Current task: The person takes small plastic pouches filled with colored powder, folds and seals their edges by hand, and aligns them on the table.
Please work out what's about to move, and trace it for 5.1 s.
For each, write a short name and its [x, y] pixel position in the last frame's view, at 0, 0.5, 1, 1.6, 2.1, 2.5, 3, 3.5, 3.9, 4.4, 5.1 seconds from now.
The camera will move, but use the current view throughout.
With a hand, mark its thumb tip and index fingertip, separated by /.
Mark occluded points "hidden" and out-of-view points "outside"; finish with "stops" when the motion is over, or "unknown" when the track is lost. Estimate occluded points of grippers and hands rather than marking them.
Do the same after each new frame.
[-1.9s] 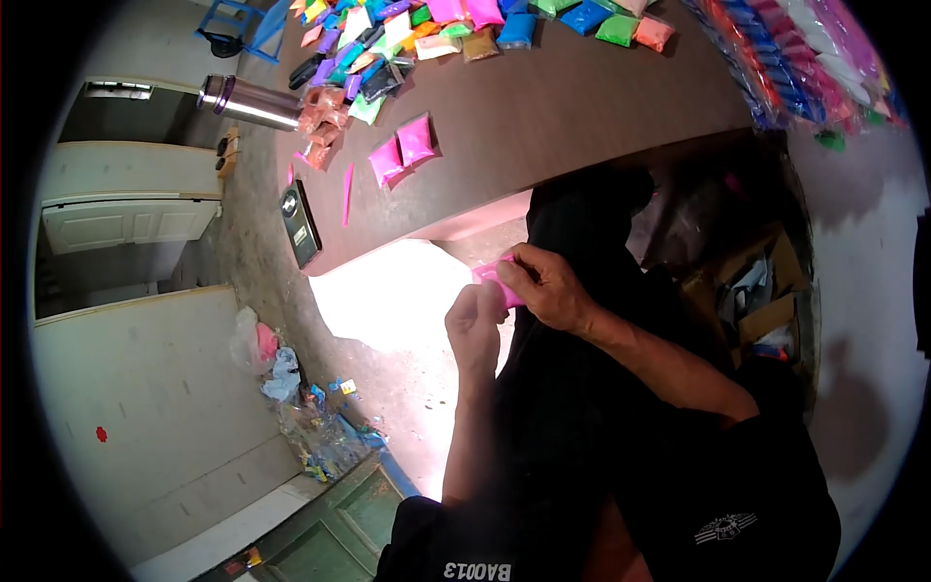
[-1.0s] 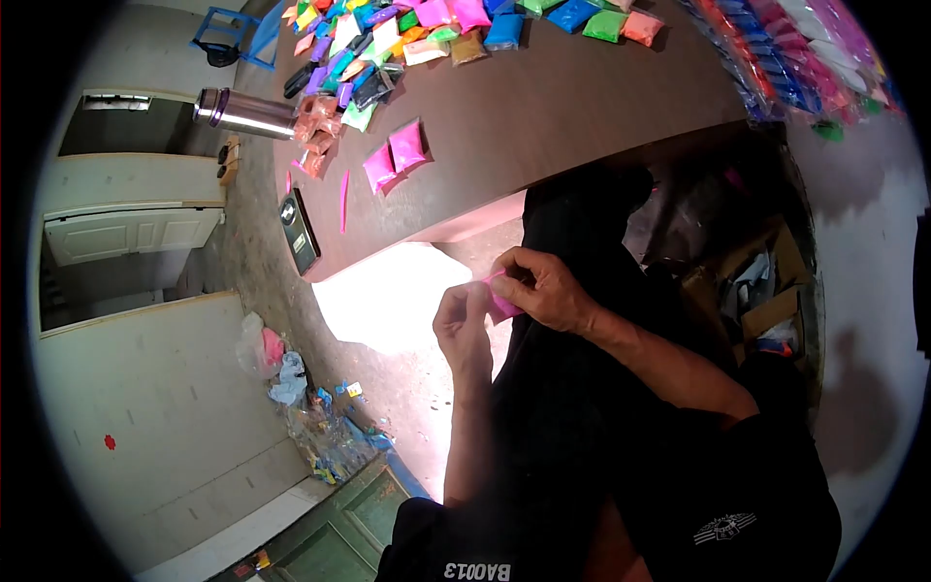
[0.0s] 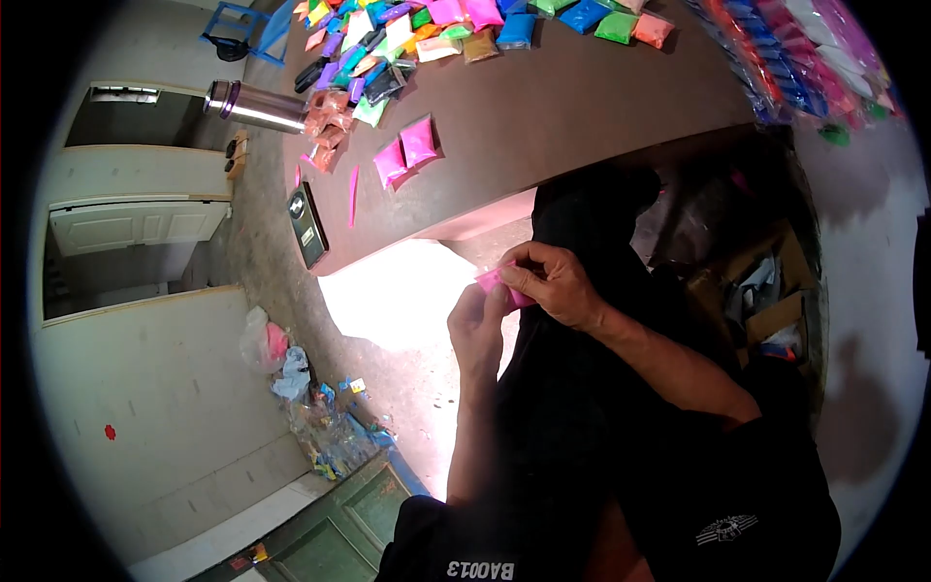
pink powder pouch: [505, 288] [506, 285] [519, 237] [536, 112] [534, 113] [533, 102] [541, 113] [540, 126] [543, 128] [546, 131] [595, 67]
left hand: [498, 287]/[504, 278] [505, 286]/[510, 286] [502, 229]/[508, 232] [530, 110]/[539, 112] [533, 111]/[539, 110] [541, 108]/[549, 113] [538, 110]/[541, 114] [533, 110]/[540, 117] [525, 110]/[535, 117] [512, 107]/[525, 118] [361, 190]/[349, 189]
right hand: [504, 274]/[501, 269] [509, 266]/[503, 267] [522, 214]/[521, 215] [543, 90]/[545, 93] [539, 92]/[543, 95] [547, 84]/[545, 89] [545, 91]/[546, 92] [543, 97]/[543, 99] [544, 99]/[544, 99] [543, 104]/[543, 102] [582, 65]/[591, 57]

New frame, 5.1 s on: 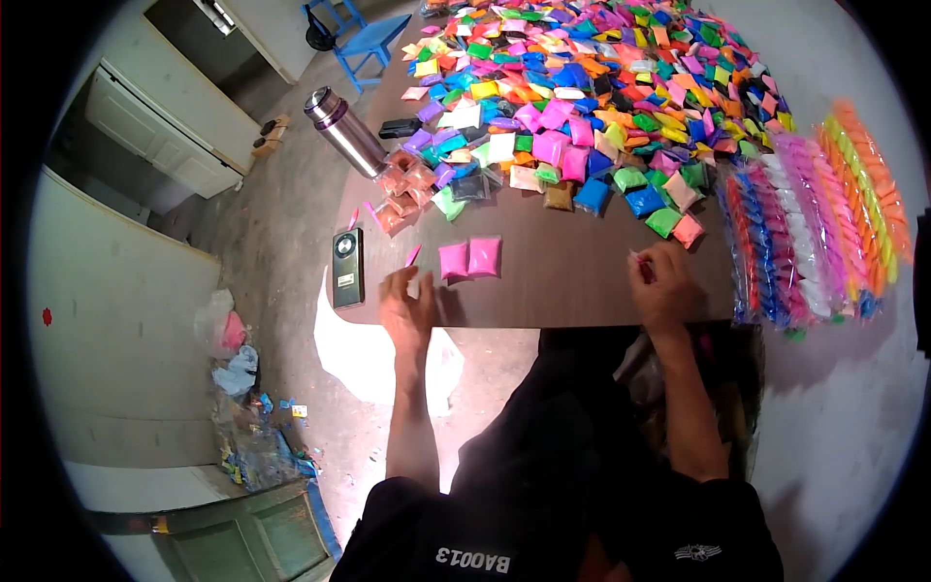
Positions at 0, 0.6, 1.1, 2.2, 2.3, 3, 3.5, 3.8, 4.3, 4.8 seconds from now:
pink powder pouch: [643, 266] [617, 282] [621, 283] stops
thin pink plastic tool: [410, 262] hidden hidden hidden hidden hidden hidden [610, 274] [609, 272] [636, 259]
left hand: [429, 276]/[418, 270] [462, 274]/[463, 275] [597, 293]/[594, 290] [609, 283]/[604, 281] [607, 270]/[603, 269] [606, 272]/[598, 272] [595, 294]/[588, 294] [588, 285]/[582, 287] [588, 281]/[583, 283] [614, 264]/[607, 265]
right hand: [635, 260]/[644, 259] [619, 297]/[635, 278] [620, 300]/[634, 284] [632, 293]/[636, 289] stops

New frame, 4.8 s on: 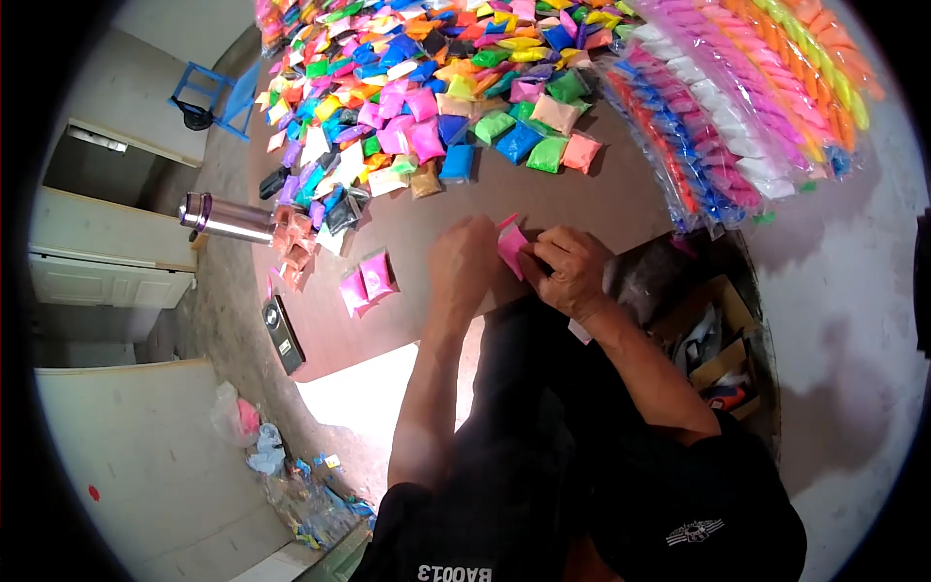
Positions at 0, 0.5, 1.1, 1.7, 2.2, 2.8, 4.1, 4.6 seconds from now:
pink powder pouch: [514, 249] [513, 251] [505, 256] [504, 262] [509, 261] [506, 261] stops
thin pink plastic tool: [503, 224] [501, 240] [392, 278] [315, 306] stops
left hand: [496, 232]/[489, 236] [489, 255]/[482, 259] [350, 312]/[353, 316] [315, 318]/[319, 321] stops
right hand: [524, 254]/[532, 251] [527, 254]/[529, 252] [509, 284]/[501, 247] [495, 293]/[486, 250] [507, 300]/[495, 253] [502, 294]/[492, 254] [491, 291]/[484, 250] [496, 298]/[482, 258]

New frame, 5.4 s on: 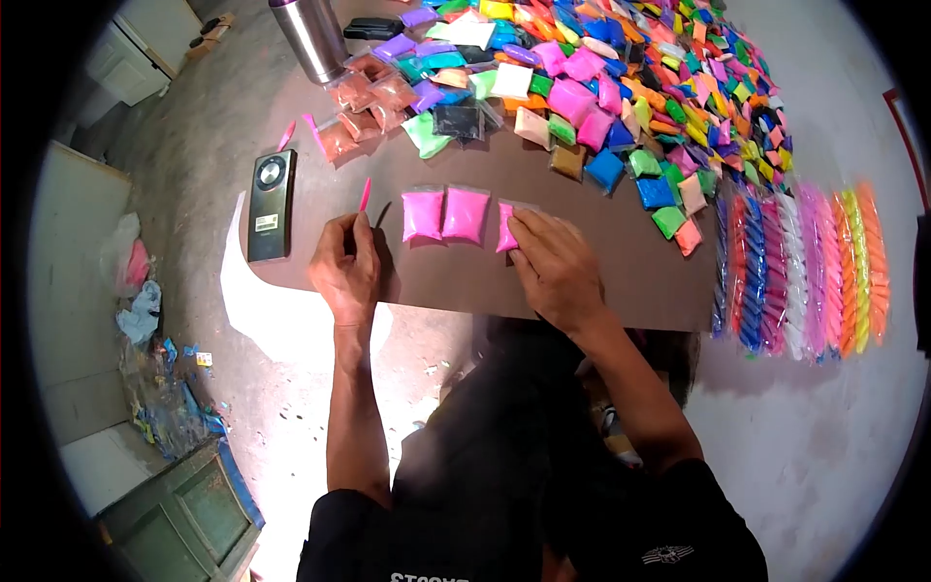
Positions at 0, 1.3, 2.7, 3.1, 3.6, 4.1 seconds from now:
pink powder pouch: [595, 128] [595, 125] [566, 311] [524, 346] [487, 371] [475, 389]
thin pink plastic tool: [364, 199] [361, 203] [373, 229] stops
left hand: [361, 218]/[357, 219] [360, 217]/[358, 218] [543, 318]/[531, 284] [535, 354]/[529, 349] [490, 367]/[490, 367] [493, 375]/[492, 375]
right hand: [522, 255]/[517, 226] [606, 133]/[616, 109] [583, 327]/[587, 311] [552, 359]/[545, 350] [514, 375]/[509, 368] [496, 386]/[497, 377]

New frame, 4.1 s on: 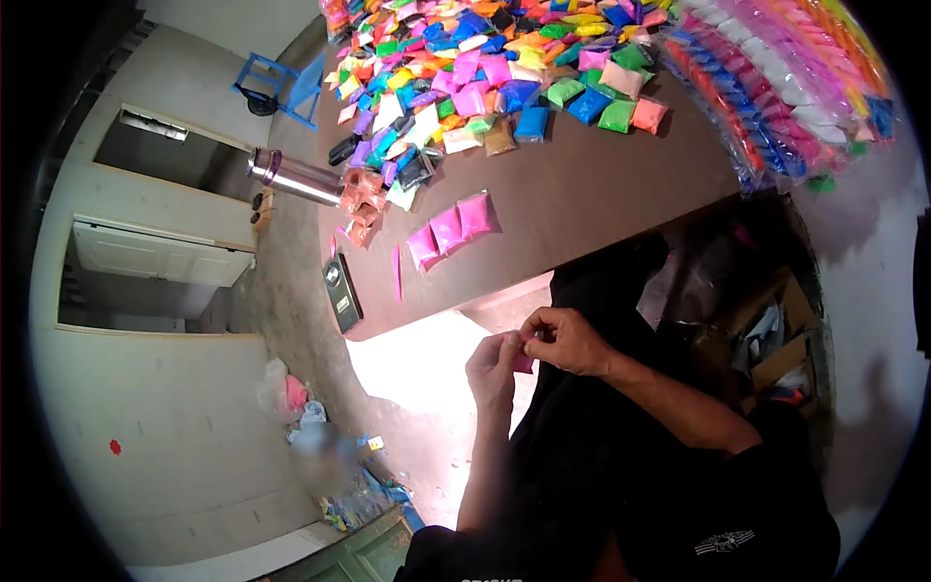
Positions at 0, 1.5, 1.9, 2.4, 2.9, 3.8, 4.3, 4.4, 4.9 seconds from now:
pink powder pouch: [521, 358] [520, 342] [520, 338] [523, 335] [524, 332] [524, 344] [527, 349] [527, 351] [516, 353]
right hand: [526, 346]/[525, 339] [522, 328]/[519, 330] [523, 321]/[521, 323] [526, 322]/[523, 322] [525, 321]/[521, 318] [524, 330]/[521, 328] [526, 330]/[524, 330] [525, 330]/[524, 329] [516, 339]/[513, 335]

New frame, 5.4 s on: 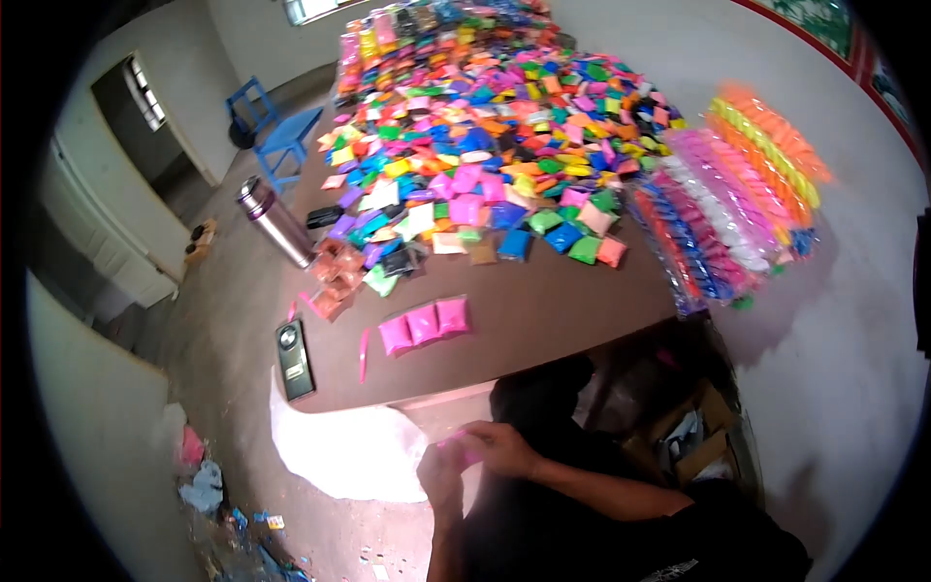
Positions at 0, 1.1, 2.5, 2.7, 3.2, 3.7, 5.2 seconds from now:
pink powder pouch: [464, 448] [478, 429] [486, 438] [488, 439] [490, 453] [489, 453] [493, 460]
left hand: [448, 442]/[457, 447] [484, 439]/[486, 451] [473, 438]/[479, 441] [475, 438]/[480, 441] [471, 438]/[475, 441] [467, 438]/[471, 439] [479, 449]/[478, 448]
right hand: [464, 438]/[459, 433] [488, 425]/[477, 427] [491, 432]/[484, 429] [492, 432]/[484, 429] [490, 435]/[485, 434] stops

